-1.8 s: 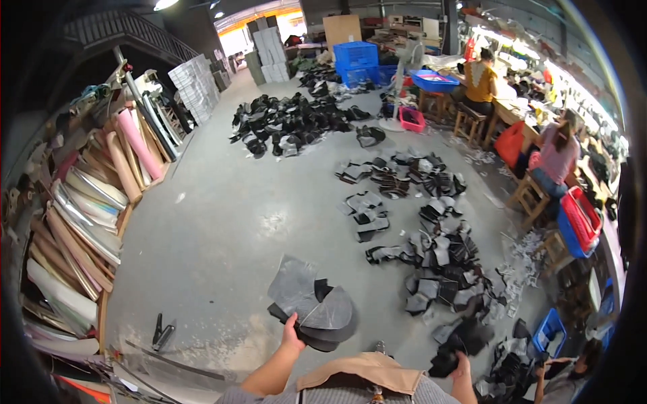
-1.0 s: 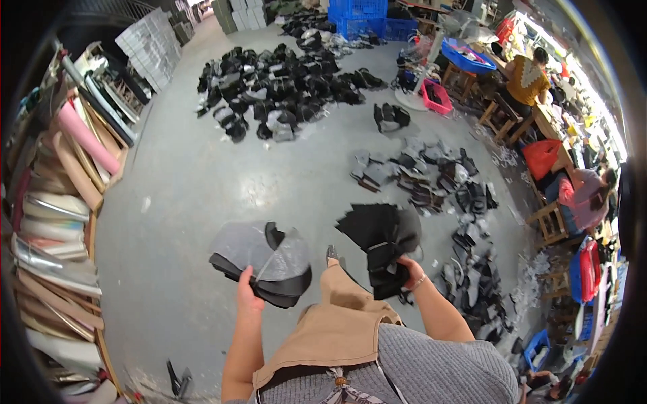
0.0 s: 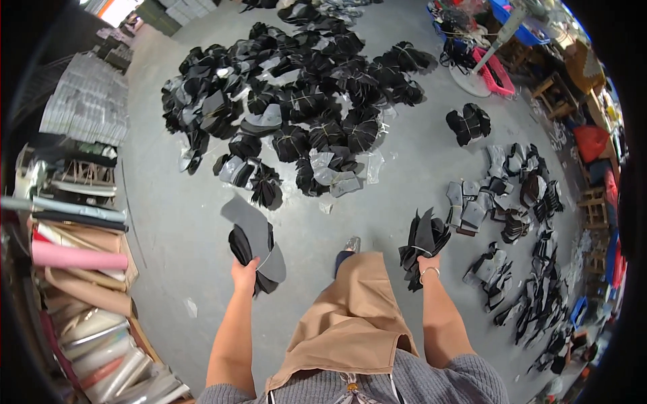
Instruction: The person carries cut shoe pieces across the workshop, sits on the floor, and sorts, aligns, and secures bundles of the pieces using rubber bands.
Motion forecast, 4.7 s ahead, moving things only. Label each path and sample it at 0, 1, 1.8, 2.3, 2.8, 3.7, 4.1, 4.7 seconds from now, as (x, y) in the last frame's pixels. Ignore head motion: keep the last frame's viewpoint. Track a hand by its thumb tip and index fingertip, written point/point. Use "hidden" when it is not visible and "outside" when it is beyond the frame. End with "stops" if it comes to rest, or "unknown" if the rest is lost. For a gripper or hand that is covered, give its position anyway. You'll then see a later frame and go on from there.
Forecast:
bundle of curved grey and black shoe uppers: (255, 245) (284, 151) (300, 203) (325, 219) (336, 223) (322, 221) (324, 218) (322, 214)
bundle of pointed black pieces with white tie: (424, 245) (369, 226) (369, 226) (369, 226) (369, 226) (369, 226) (369, 226) (381, 224)
bundle of shiny grey shoe uppers: (336, 174) (336, 174) (336, 174) (336, 174) (336, 174) (335, 217) (335, 216) (335, 209)
left hand: (256, 258)/(248, 251) (277, 172)/(276, 162) (279, 202)/(288, 193) (323, 214)/(330, 206) (338, 215)/(343, 209) (311, 227)/(317, 215) (308, 222)/(313, 219) (324, 227)/(329, 222)
right hand: (420, 257)/(434, 251) (334, 231)/(333, 222) (335, 217)/(342, 215) (342, 220)/(339, 216) (310, 229)/(310, 222) (339, 228)/(342, 226) (331, 221)/(345, 223) (387, 232)/(396, 234)

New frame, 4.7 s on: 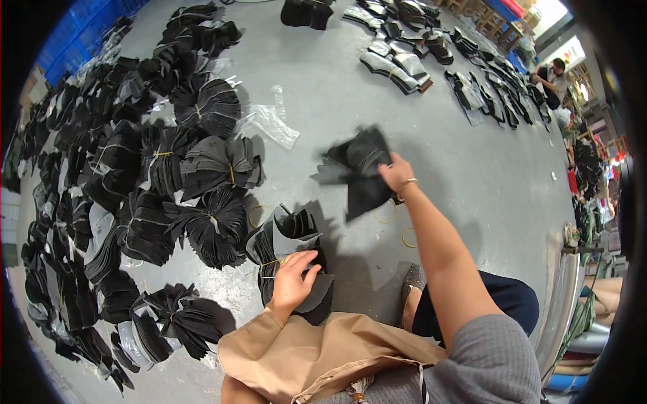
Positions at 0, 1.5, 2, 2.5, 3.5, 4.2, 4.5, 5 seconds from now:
bundle of curved grey and black shoe uppers: (291, 255) (278, 261) stops
bundle of pointed black pieces with white tie: (359, 170) (264, 242) (281, 238) (351, 206) (334, 203) (354, 190) (360, 176) (437, 141)
fanned bundle of black pieces: (213, 224) (213, 224) (213, 224) (213, 224) (205, 254) (178, 243) stops
bundle of dark grey pieces with yellow band: (221, 165) (221, 165) (221, 165) (221, 165) (221, 165) (221, 165) (213, 158) (355, 211)
left hand: (318, 268)/(315, 253) (280, 255)/(300, 247) (293, 269)/(311, 264) (316, 257)/(318, 250) (236, 284)/(214, 257) (229, 189)/(227, 168) (223, 180)/(220, 169) (330, 208)/(330, 210)
right hand: (381, 165)/(389, 156) (299, 298)/(305, 289) (309, 282)/(315, 254) (356, 227)/(358, 205) (334, 241)/(336, 212) (364, 207)/(347, 202) (374, 183)/(368, 180) (440, 158)/(444, 143)

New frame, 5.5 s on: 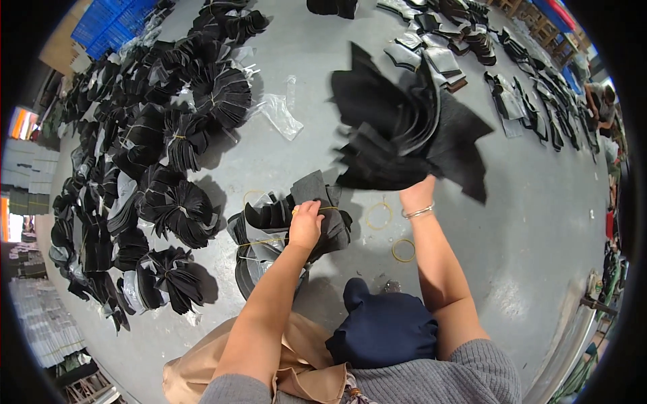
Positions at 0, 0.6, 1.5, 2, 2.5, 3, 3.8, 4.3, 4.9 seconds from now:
bundle of pointed black pieces with white tie: (402, 126) (316, 257) (326, 238) (323, 218) (322, 224) (312, 221) (316, 218) (275, 179) (232, 184)
bundle of dark grey pieces with yellow band: (323, 212) (354, 179) (354, 179) (354, 179) (354, 179) (354, 179) (343, 186) (310, 136) (251, 154)
left hand: (320, 215)/(319, 204) (307, 230)/(303, 220) (329, 273)/(321, 236) (323, 248)/(325, 227) (306, 227)/(296, 218) (281, 247)/(274, 250) (301, 251)/(308, 247) (266, 200)/(277, 189) (234, 206)/(212, 190)
right hand: (396, 166)/(398, 160) (339, 237)/(336, 234) (345, 214)/(333, 202) (365, 216)/(353, 210) (366, 206)/(362, 204) (348, 234)/(336, 222) (360, 230)/(361, 223) (345, 182)/(348, 181) (266, 181)/(258, 176)

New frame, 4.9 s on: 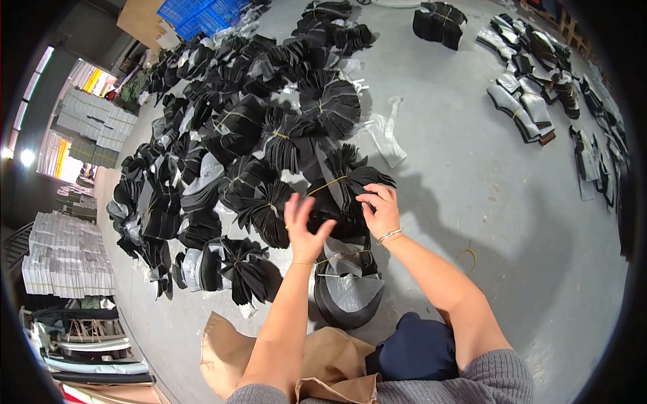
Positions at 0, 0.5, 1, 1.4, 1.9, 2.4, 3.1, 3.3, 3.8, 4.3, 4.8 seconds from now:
bundle of pointed black pieces with white tie: (323, 197) (328, 210) (343, 201) (349, 200) (349, 200) (349, 200) hidden hidden hidden hidden hidden
bundle of dark grey pieces with yellow band: (354, 174) (351, 184) (371, 189) (371, 189) (371, 189) (371, 189) hidden hidden hidden hidden hidden
left hand: (330, 222)/(311, 201) (330, 240)/(322, 215) (340, 235)/(337, 208) outside/(295, 393) outside unknown
right hand: (367, 205)/(362, 199) (368, 211)/(363, 205) (428, 237)/(429, 223) outside/(467, 391) unknown

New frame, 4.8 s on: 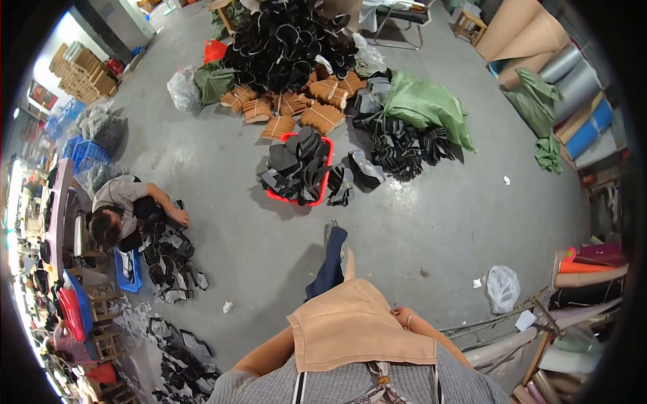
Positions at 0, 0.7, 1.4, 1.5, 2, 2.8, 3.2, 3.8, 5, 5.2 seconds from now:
large stack of black curved shoe uppers: (298, 149) (298, 149) (298, 149) (298, 149) (296, 144) (235, 201) (237, 212) (238, 201) (251, 211) (252, 211)
small bundle of black pieces with yellow band: (306, 185) (306, 185) (306, 185) (306, 185) (306, 185) (306, 185) (320, 188) (323, 191) (322, 182) (322, 182)
left hand: (327, 300)/(324, 302) (378, 243)/(375, 248) (353, 196)/(350, 193) (327, 172)/(322, 167) (287, 143)/(275, 137) (237, 225)/(232, 217) (240, 231)/(233, 226) (242, 225)/(238, 216) (256, 233)/(248, 226) (257, 231)/(247, 225)
right hand: (386, 316)/(393, 312) (441, 255)/(438, 257) (405, 216)/(402, 213) (402, 209)/(396, 204) (395, 215)/(390, 208) (328, 173)/(317, 156) (333, 188)/(325, 186) (327, 187)/(323, 185) (321, 149)/(324, 147) (324, 148)/(327, 149)

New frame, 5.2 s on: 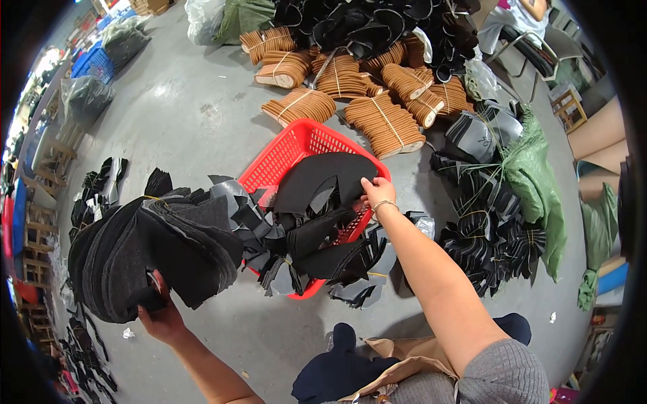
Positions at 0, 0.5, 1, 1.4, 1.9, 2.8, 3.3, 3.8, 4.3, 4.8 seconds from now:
large stack of black curved shoe uppers: (154, 255) (174, 246) (218, 196) (311, 182) (326, 195) stops
flat black U-shaped shoe pieces: (326, 177) (286, 188) (324, 162) hidden hidden hidden hidden hidden hidden hidden
long grey and black bundle with two yellow bands: (421, 228) (421, 228) (421, 228) (421, 228) (421, 228) (425, 246) (438, 256) (434, 274) (436, 273) (428, 271)
short grey and black bundle with yellow band: (364, 283) (364, 283) (364, 283) (364, 283) (364, 283) (364, 283) (364, 283) (372, 261) (395, 275) (383, 261)
left hand: (137, 309)/(131, 283) (153, 296)/(145, 272) (194, 239)/(171, 219) (322, 212)/(316, 177) (415, 266)/(406, 238) (420, 283)/(408, 264) (438, 279)/(426, 268) (365, 278)/(348, 248) (363, 283)/(365, 273) (376, 284)/(364, 252)
right hand: (361, 178)/(367, 182) (292, 224)/(281, 212) (375, 192)/(371, 179) (468, 294)/(462, 283) (452, 334)/(452, 328) (427, 273)/(439, 247) (443, 259)/(447, 239) (438, 283)/(446, 258) (442, 281)/(445, 258) (438, 276)/(439, 259)

